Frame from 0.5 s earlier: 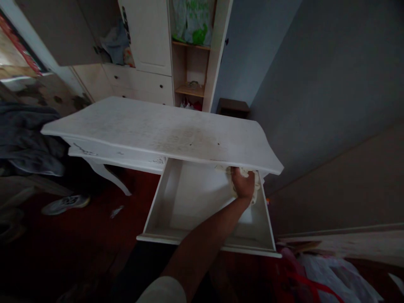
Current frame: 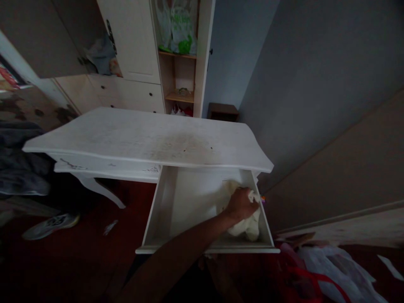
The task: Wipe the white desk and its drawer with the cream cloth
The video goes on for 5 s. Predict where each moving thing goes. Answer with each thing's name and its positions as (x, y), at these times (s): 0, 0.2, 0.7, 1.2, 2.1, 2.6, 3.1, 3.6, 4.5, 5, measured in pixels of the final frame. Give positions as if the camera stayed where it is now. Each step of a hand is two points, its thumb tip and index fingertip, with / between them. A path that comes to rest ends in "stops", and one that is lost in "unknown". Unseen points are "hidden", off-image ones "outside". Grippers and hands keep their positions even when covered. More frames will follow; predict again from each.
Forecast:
cream cloth: (243, 215) (247, 233) (199, 233) (179, 221) (181, 141) (175, 142) stops
white desk drawer: hidden (210, 209) (208, 211) (210, 210) (209, 208) (209, 208) (209, 207) (208, 193) (206, 176) (205, 174)
left hand: (257, 204)/(256, 199) (262, 234)/(259, 224) (208, 237)/(215, 233) (184, 211)/(193, 204) (180, 138)/(172, 125) (159, 130)/(164, 136) unknown

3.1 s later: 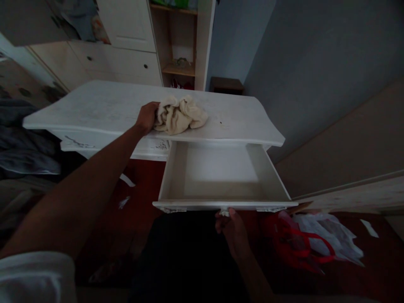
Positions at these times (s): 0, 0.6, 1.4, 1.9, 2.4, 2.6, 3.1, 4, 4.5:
cream cloth: (180, 115) (180, 115) (180, 115) (180, 115) (180, 115) (182, 119) (169, 122) (178, 156) (214, 161)
white desk drawer: (221, 177) (219, 165) (215, 150) stops
right hand: (229, 208)/(218, 215) (225, 180)/(217, 187) (220, 144)/(211, 152) (218, 144)/(210, 157) (227, 110)/(228, 119) (200, 105)/(208, 100) (163, 125)/(170, 108) (185, 162)/(178, 152) (222, 168)/(220, 156)

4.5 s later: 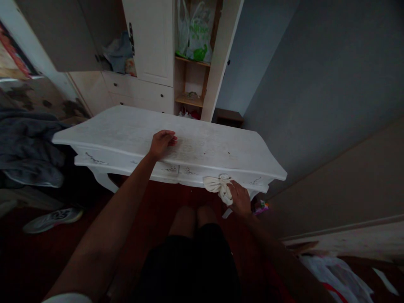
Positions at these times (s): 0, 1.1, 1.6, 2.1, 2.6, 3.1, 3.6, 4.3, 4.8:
cream cloth: (220, 188) (186, 180) (189, 185) (234, 193) (249, 190) (261, 186) (251, 126) (235, 149) (234, 150)
right hand: (228, 196)/(227, 184) (191, 185)/(190, 173) (195, 193)/(192, 181) (241, 197)/(238, 186) (255, 195)/(254, 184) (269, 181)/(273, 170) (253, 121)/(258, 108) (238, 147)/(238, 130) (269, 143)/(269, 150)

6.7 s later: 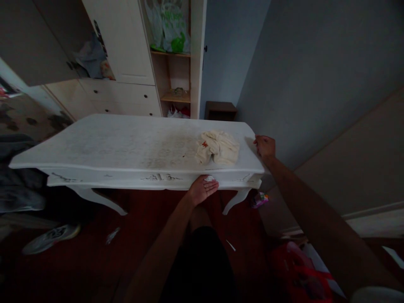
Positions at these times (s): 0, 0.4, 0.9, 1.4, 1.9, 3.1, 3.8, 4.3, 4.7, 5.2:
cream cloth: (217, 148) (217, 148) (217, 148) (217, 148) (217, 148) (209, 148) (232, 194) (211, 193) (194, 192) (172, 191)
white desk drawer: (211, 180) (211, 184) (214, 202) (215, 218) stops
left hand: (207, 177)/(213, 178) (208, 189)/(215, 191) (211, 223)/(219, 230) (218, 262)/(223, 266) (217, 269)/(222, 271) (210, 272)/(224, 268) (212, 271)/(223, 270) (212, 270)/(223, 272) (213, 272)/(223, 274) (212, 273)/(226, 271)
right hand: (256, 135)/(254, 143) (255, 136)/(254, 142) (256, 137)/(254, 143) (256, 137)/(254, 143) (254, 142)/(252, 145) (207, 148)/(215, 137) (234, 186)/(239, 179) unknown

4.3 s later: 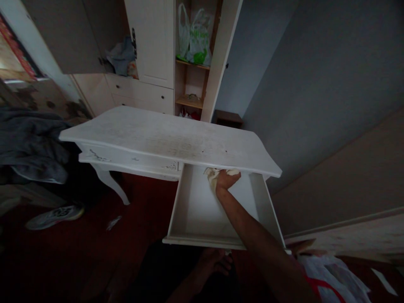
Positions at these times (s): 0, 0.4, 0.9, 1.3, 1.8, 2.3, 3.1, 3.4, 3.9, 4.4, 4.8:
cream cloth: (223, 186) (208, 183) (190, 179) (186, 210) (194, 226) (249, 232) (235, 181) (230, 178) (204, 174) (191, 191) (190, 224)

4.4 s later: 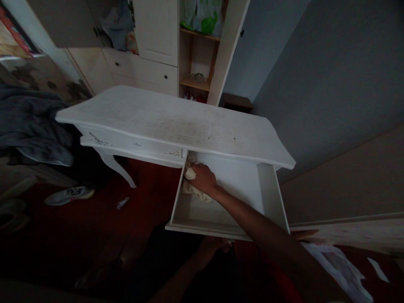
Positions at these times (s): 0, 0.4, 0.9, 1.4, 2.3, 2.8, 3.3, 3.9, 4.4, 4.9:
cream cloth: (195, 179) (193, 212) (197, 172) (183, 203) (258, 224) (255, 189) (250, 185) (241, 191) (237, 207) (239, 189)
white desk drawer: (229, 197) (229, 198) (231, 199) (233, 199) (222, 197) (219, 198) (221, 198) (225, 197) stops
right hand: (190, 179)/(191, 171) (192, 216)/(188, 217) (202, 164)/(204, 153) (180, 217)/(168, 204) (275, 238)/(256, 227) (261, 183)/(249, 176) (250, 168)/(245, 163) (245, 180)/(245, 168) (232, 205)/(228, 186) (240, 174)/(247, 163)

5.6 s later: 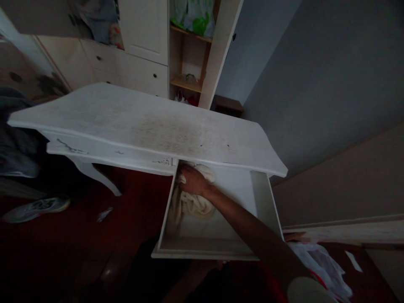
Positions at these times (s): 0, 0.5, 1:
cream cloth: (193, 194) (192, 216) (205, 218)
left hand: (220, 253)/(222, 252) (222, 262)/(219, 266) (222, 264)/(218, 263)
right hand: (180, 184)/(176, 171) (176, 223)/(170, 207) (191, 241)/(186, 228)

